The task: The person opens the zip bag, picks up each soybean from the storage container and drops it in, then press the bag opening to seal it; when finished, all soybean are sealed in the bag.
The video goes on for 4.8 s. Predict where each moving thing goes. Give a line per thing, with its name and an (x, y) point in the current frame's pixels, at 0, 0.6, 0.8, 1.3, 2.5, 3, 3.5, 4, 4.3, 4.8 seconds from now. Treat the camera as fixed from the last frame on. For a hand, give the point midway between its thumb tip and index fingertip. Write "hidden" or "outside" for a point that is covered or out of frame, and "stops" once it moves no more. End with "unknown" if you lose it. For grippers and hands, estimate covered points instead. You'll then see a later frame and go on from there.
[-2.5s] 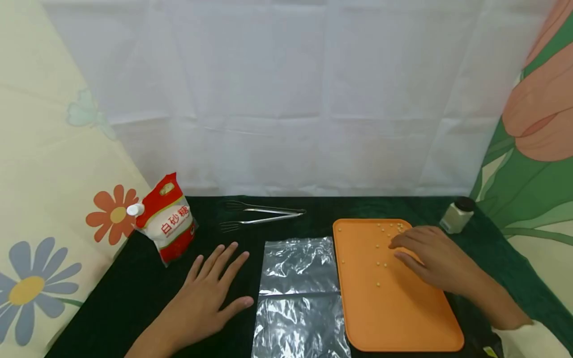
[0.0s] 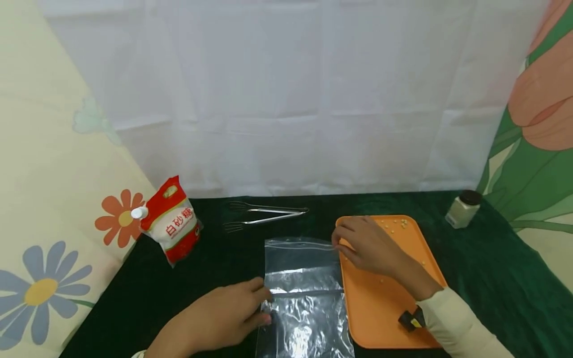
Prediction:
small yellow soybean: (345, 257) (345, 257) (345, 257) (345, 257) (343, 255) (343, 255) (341, 238) (325, 252) stops
left hand: (253, 309) (267, 252) (263, 254) (263, 256) (263, 261) stops

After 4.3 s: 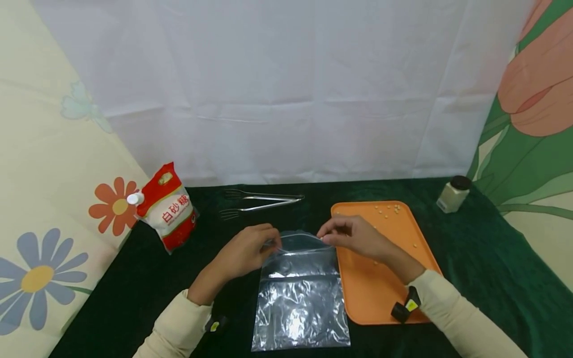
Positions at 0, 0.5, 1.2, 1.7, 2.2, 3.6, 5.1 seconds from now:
small yellow soybean: hidden hidden hidden (375, 227) (375, 226) (361, 226) (328, 239)
right hand: (304, 236) (304, 235) (332, 217) (351, 219) (354, 225) (342, 224) (310, 237)

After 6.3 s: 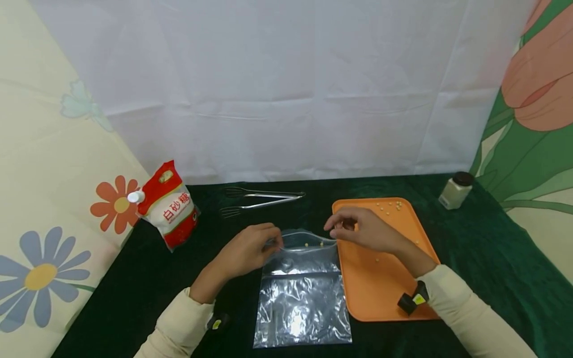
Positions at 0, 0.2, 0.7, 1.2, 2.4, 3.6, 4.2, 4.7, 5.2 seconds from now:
small yellow soybean: hidden hidden (377, 241) (375, 238) (348, 226) (322, 237) (317, 244) stops
right hand: (311, 229) (323, 219) (356, 235) (355, 237) (328, 224) (303, 237) (307, 235) (333, 246) (356, 258)

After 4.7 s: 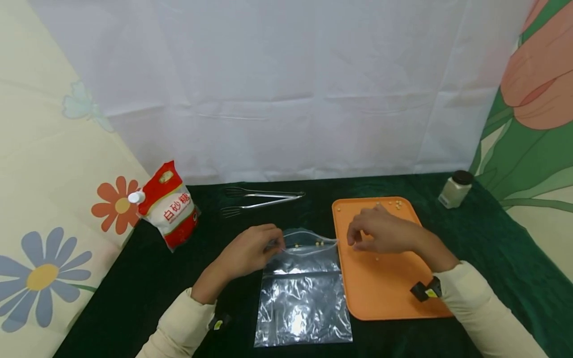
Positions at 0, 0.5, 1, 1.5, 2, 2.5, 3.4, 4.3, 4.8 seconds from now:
small yellow soybean: (377, 259) (376, 259) (376, 259) (361, 255) (349, 241) (341, 236) (323, 243) (299, 246) (299, 246)
right hand: (333, 245) (356, 258) (356, 257) (341, 252) (329, 241) (322, 235) (304, 241) (338, 223) (367, 235)

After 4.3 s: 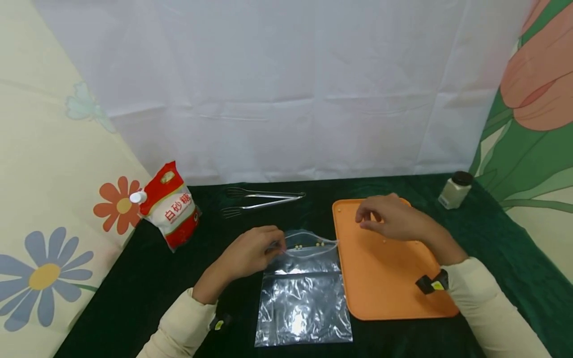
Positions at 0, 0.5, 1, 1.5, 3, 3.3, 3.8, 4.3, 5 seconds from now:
small yellow soybean: (384, 241) (385, 240) (383, 241) (378, 237) (342, 227) (336, 227) (328, 235) (311, 245) (311, 245)
right hand: (338, 224) (367, 235) (363, 239) (358, 237) (324, 226) (318, 228) (310, 234) (311, 231) (362, 225)

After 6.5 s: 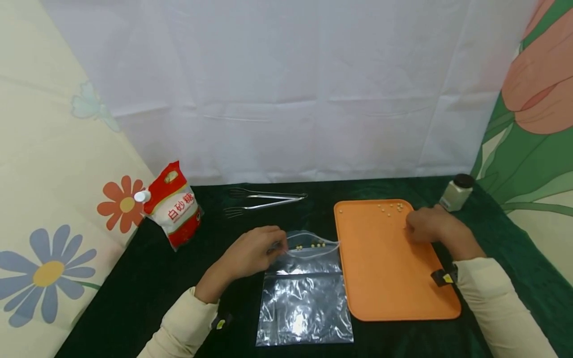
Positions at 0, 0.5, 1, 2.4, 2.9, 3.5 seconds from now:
small yellow soybean: (409, 237) (409, 232) (403, 212) (399, 209) (382, 195) (358, 201)
right hand: (392, 232) (391, 228) (382, 211) (380, 207) (363, 196) (342, 202)

